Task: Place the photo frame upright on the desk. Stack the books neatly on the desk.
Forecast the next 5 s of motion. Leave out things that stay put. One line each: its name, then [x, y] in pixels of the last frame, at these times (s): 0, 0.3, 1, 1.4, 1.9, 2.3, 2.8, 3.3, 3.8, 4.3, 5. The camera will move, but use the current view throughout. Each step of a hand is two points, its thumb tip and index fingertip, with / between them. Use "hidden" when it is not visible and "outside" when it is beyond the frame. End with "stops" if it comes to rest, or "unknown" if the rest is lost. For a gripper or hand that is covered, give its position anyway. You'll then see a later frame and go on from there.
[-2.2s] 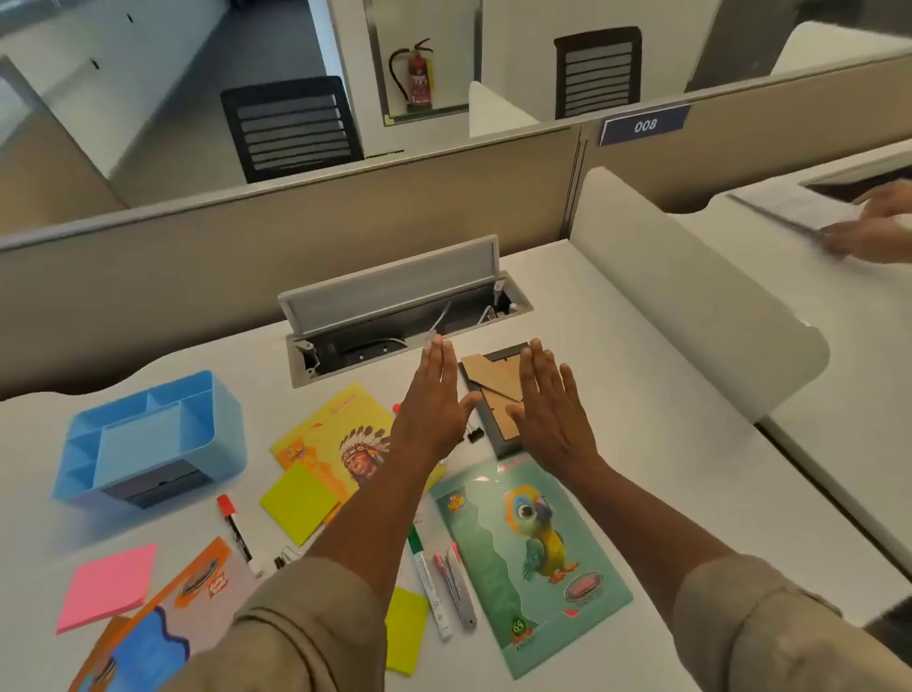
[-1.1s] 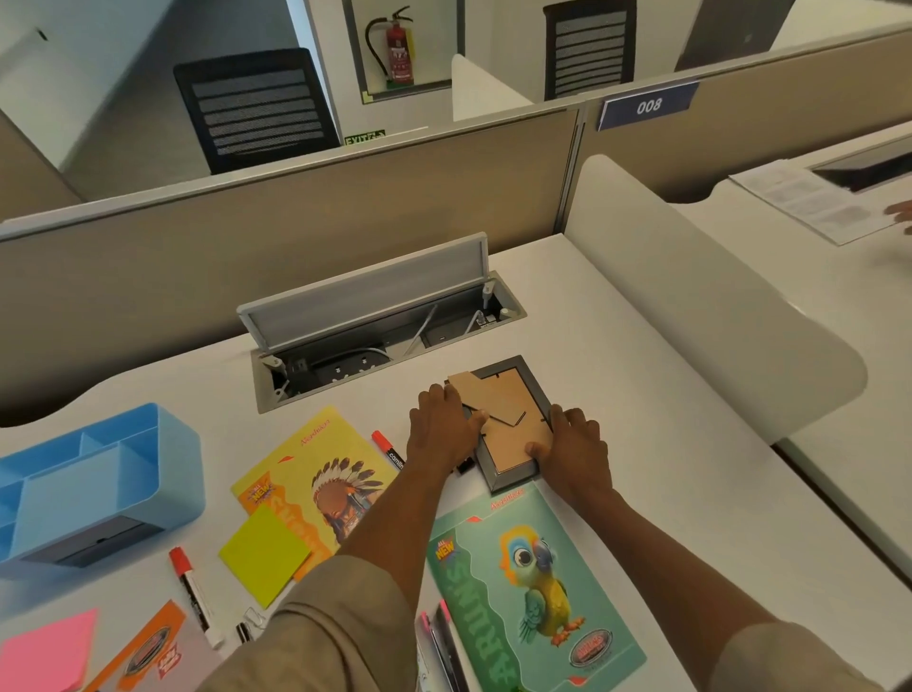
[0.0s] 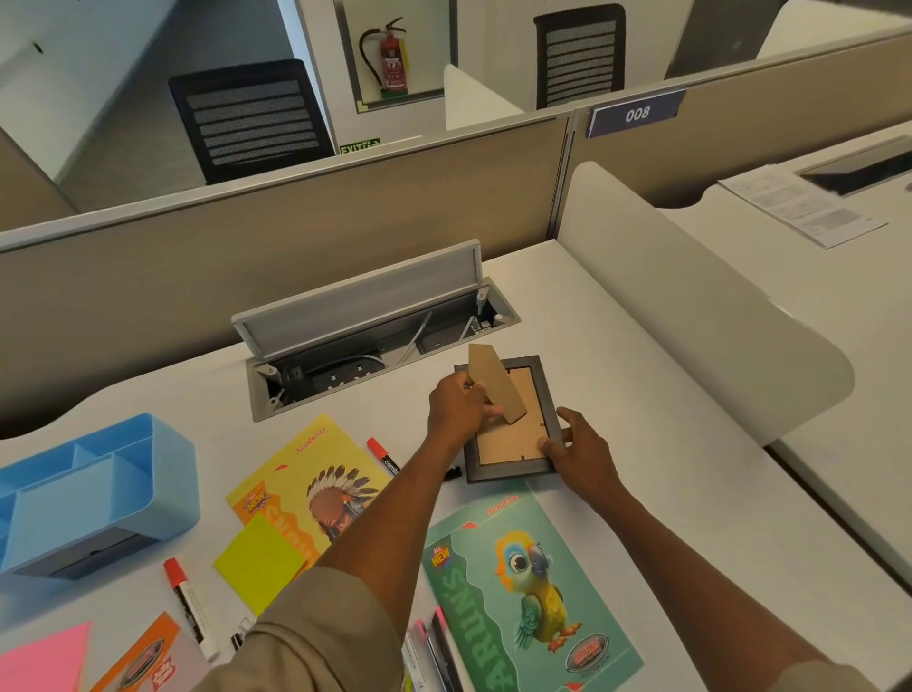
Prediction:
black photo frame: [509, 418] [515, 413] [500, 376] [492, 363] stops
green parrot notebook: [530, 596] [530, 596] [530, 596] [530, 596] [530, 596] [530, 596] [530, 596] [530, 596] [516, 586] [521, 590] [516, 562]
left hand: [480, 383]/[481, 383] [480, 365]/[487, 376] [442, 333]/[477, 357] [433, 331]/[474, 349] [426, 337]/[471, 360] [418, 355]/[449, 381] [432, 447]/[449, 461] [485, 654]/[479, 628] outside/[488, 653] [503, 676]/[465, 623] [477, 652]/[471, 615]
right hand: [540, 438]/[560, 411] [554, 412]/[560, 392] [545, 332]/[531, 347] [529, 309]/[526, 333] [523, 323]/[520, 345] [523, 352]/[529, 363] [518, 442]/[531, 433] [547, 595]/[577, 568] [550, 604]/[580, 575] [553, 607]/[585, 573] [541, 599]/[581, 560]

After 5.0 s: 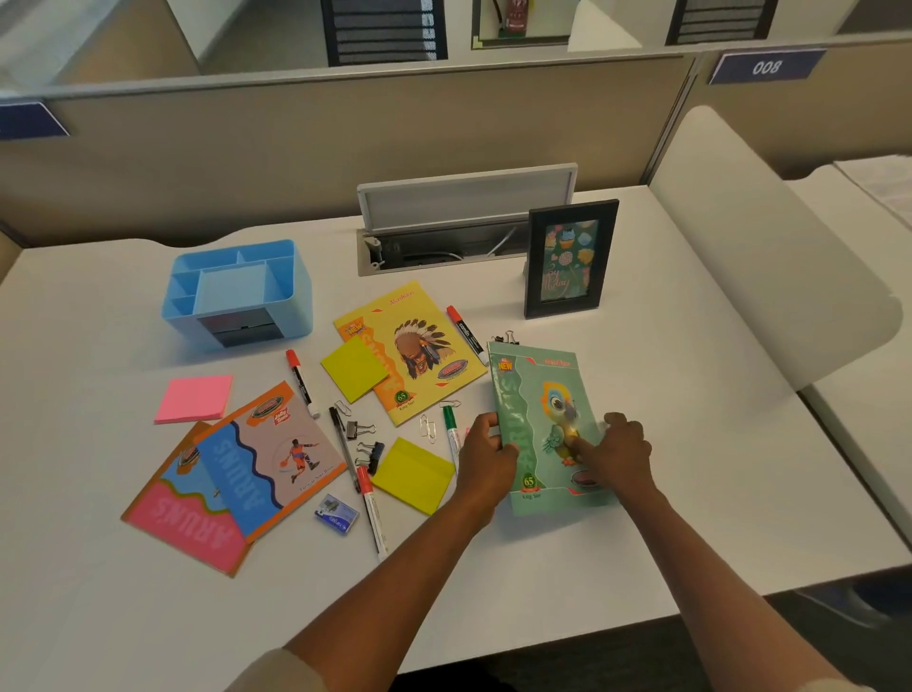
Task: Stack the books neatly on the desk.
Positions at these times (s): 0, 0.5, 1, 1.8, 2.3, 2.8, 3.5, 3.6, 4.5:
green parrot notebook: [549, 427] [525, 401] [452, 388] [497, 382] [500, 377] [508, 379] [538, 376] [539, 375] [539, 366]
yellow notebook with headdress picture: [410, 351] [410, 351] [410, 351] [410, 351] [410, 351] [405, 353] [418, 352] [419, 351] [392, 329]
yellow-green sticky note pad: [355, 368] [355, 368] [355, 368] [341, 361] [330, 370] [312, 380] stops
left hand: [514, 449]/[515, 423] [471, 431]/[474, 401] [296, 436]/[274, 431] [379, 374]/[363, 343] [374, 375]/[363, 355] [372, 352]/[346, 363] [393, 352]/[348, 360] [397, 351]/[350, 357] [351, 310]/[346, 314]
right hand: [568, 441]/[606, 428] [555, 405]/[554, 401] [467, 388]/[464, 371] [509, 371]/[509, 362] [514, 362]/[513, 352] [523, 362]/[523, 352] [558, 359]/[556, 348] stops

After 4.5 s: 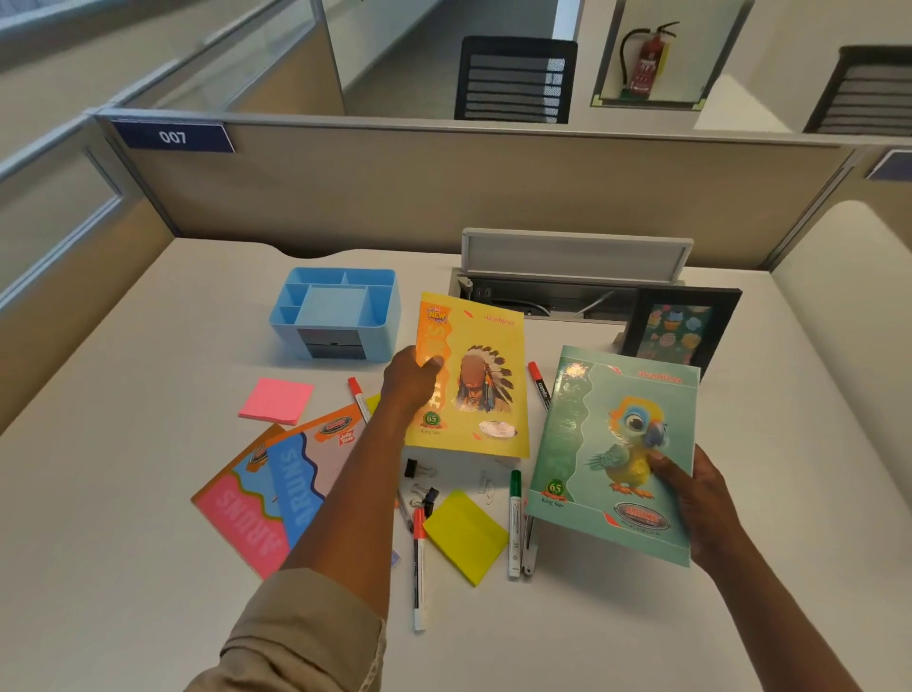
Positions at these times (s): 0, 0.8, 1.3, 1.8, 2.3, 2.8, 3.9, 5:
green parrot notebook: [617, 449] [525, 424] [494, 421] [458, 428] [462, 442] [476, 444] [446, 440] [393, 466]
yellow notebook with headdress picture: [469, 375] [412, 423] hidden hidden hidden hidden hidden hidden
blue and orange basketball notebook: [319, 468] [319, 468] [319, 468] [319, 468] [322, 479] [333, 477] [358, 410] [387, 451]
pink and blue notebook: [247, 499] [247, 499] [247, 499] [247, 499] [247, 499] [247, 499] [247, 499] [271, 487]
left hand: [437, 352]/[430, 354] [469, 385]/[480, 390] [451, 388]/[455, 387] [398, 396]/[414, 405] [337, 479]/[262, 482] [329, 479]/[264, 487] [318, 416]/[332, 413] [284, 489]/[225, 501]
right hand: [651, 452]/[650, 438] [553, 423]/[562, 411] [523, 427]/[539, 416] [486, 434]/[488, 409] [484, 446]/[494, 417] [497, 445]/[505, 425] [466, 440]/[471, 419] [411, 452]/[421, 429]

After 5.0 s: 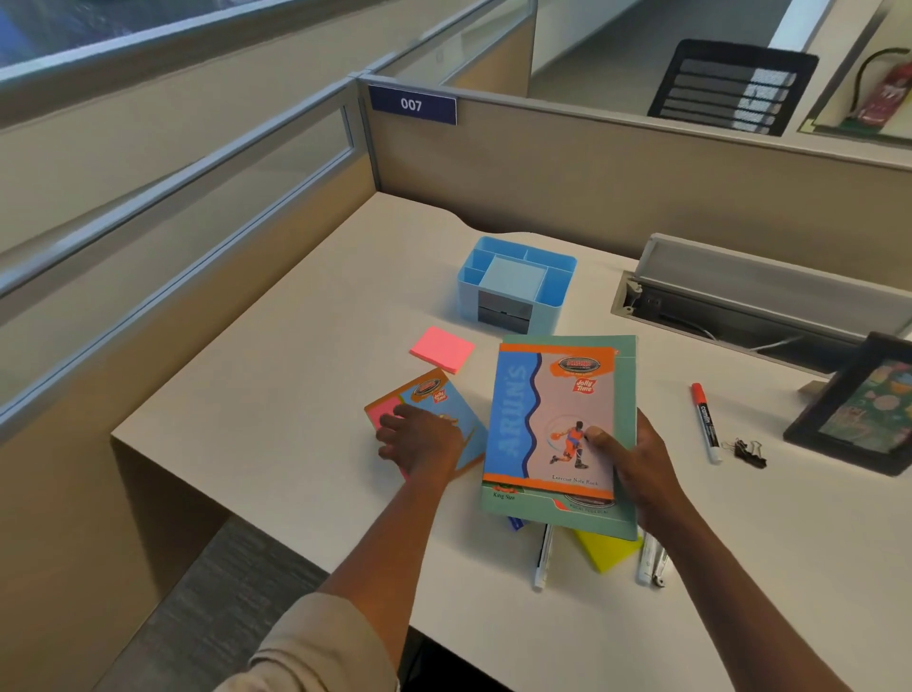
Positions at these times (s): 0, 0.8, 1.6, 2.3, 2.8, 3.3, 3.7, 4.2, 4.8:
green parrot notebook: [561, 435] [539, 429] [547, 425] [556, 411] [595, 424] [722, 505] [836, 589] [888, 612] [871, 617]
blue and orange basketball notebook: [551, 421] [526, 416] [536, 408] hidden hidden hidden hidden hidden hidden
pink and blue notebook: [428, 421] [434, 424] [407, 357] [548, 388] [589, 407] [713, 483] [838, 573] [894, 601] [876, 609]
left hand: [445, 425]/[396, 418] [436, 458]/[382, 448] [397, 389]/[391, 379] [508, 409]/[511, 373] [546, 390]/[550, 381] [658, 459]/[641, 466] [764, 542]/[750, 541] [818, 578]/[795, 582] [813, 587]/[805, 548]
right hand: [586, 427]/[595, 410] [562, 420]/[569, 405] [573, 416]/[579, 403] [598, 398]/[598, 387] [630, 427]/[638, 414] [753, 512]/[795, 498] [887, 605]/[910, 584] outside [902, 629]/outside

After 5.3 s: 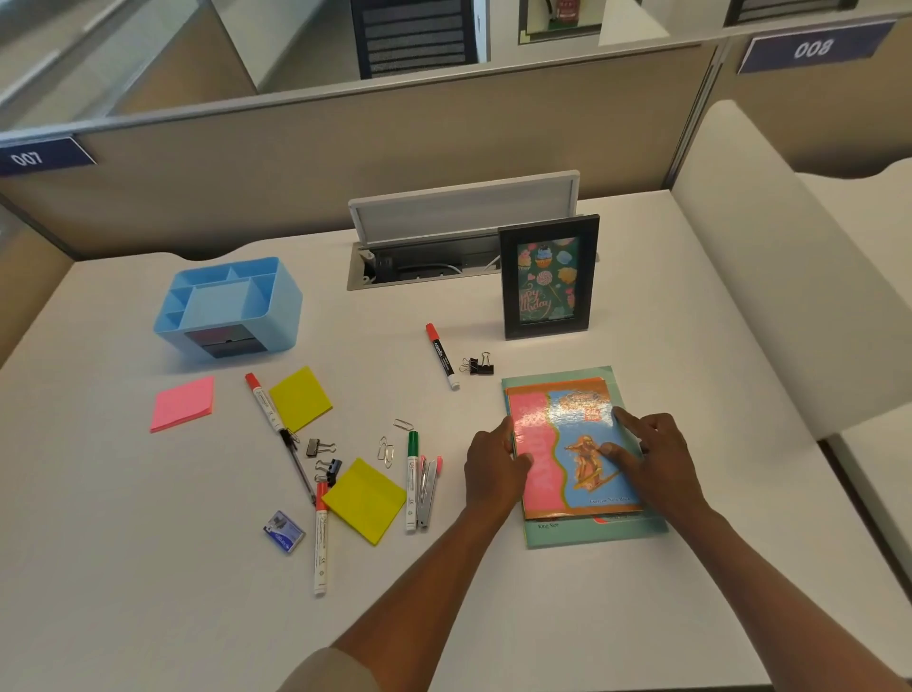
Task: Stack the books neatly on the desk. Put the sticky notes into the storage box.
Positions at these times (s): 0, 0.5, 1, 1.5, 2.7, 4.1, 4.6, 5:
yellow-green sticky note pad: [299, 398] [299, 398] [299, 398] [315, 404] [316, 370] [243, 247] [253, 270] [256, 268]
left hand: [532, 455]/[524, 429] [531, 456]/[512, 421] [429, 427]/[432, 402] [302, 402]/[312, 362] [304, 354]/[297, 345] [245, 344]/[222, 299] [253, 351]/[227, 305] [250, 349]/[222, 301]
right hand: [606, 446]/[618, 412] [605, 448]/[628, 417] [508, 430]/[524, 391] [354, 421]/[357, 381] [321, 387]/[339, 359] [256, 229]/[248, 222] [262, 252]/[266, 253] [281, 245]/[277, 242]

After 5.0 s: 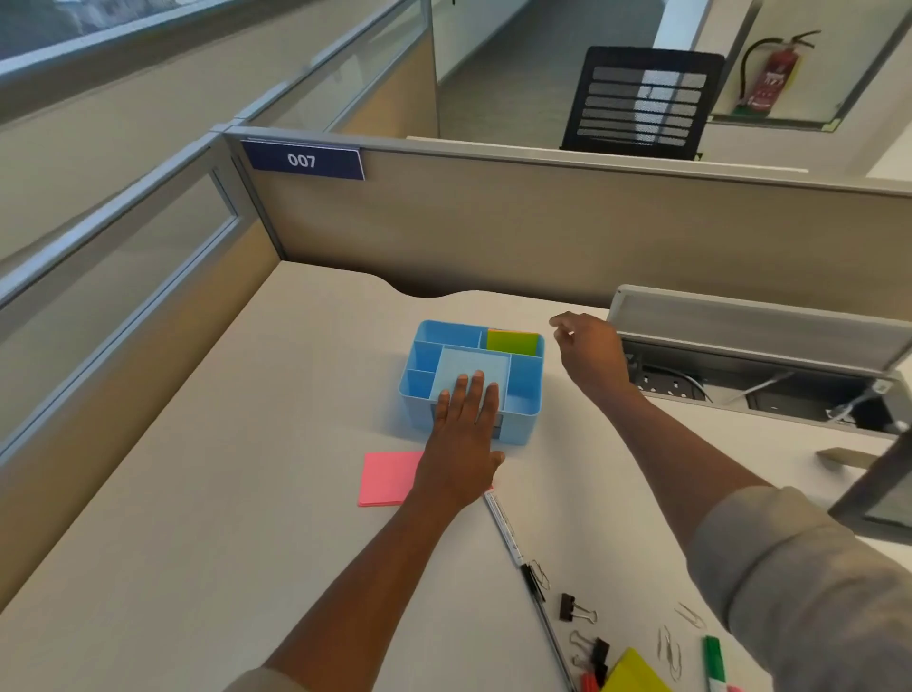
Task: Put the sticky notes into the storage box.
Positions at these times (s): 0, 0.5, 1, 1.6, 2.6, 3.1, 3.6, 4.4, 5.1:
yellow-green sticky note pad: [636, 673] [636, 673] [636, 673] outside outside outside [635, 594] [528, 320] [513, 336]
left hand: [505, 448]/[492, 382] [623, 516]/[625, 456] outside/[714, 648] outside/[682, 691] outside/[668, 685] outside/[688, 680] [642, 588]/[641, 575] [493, 438]/[483, 379] [493, 442]/[481, 383]
right hand: [564, 330]/[554, 323] [741, 443]/[725, 431] [825, 616]/[806, 592] [743, 684]/[729, 658] outside/[731, 688] outside/[729, 681] [691, 636]/[695, 607] [567, 316]/[557, 300] [531, 323]/[523, 319]

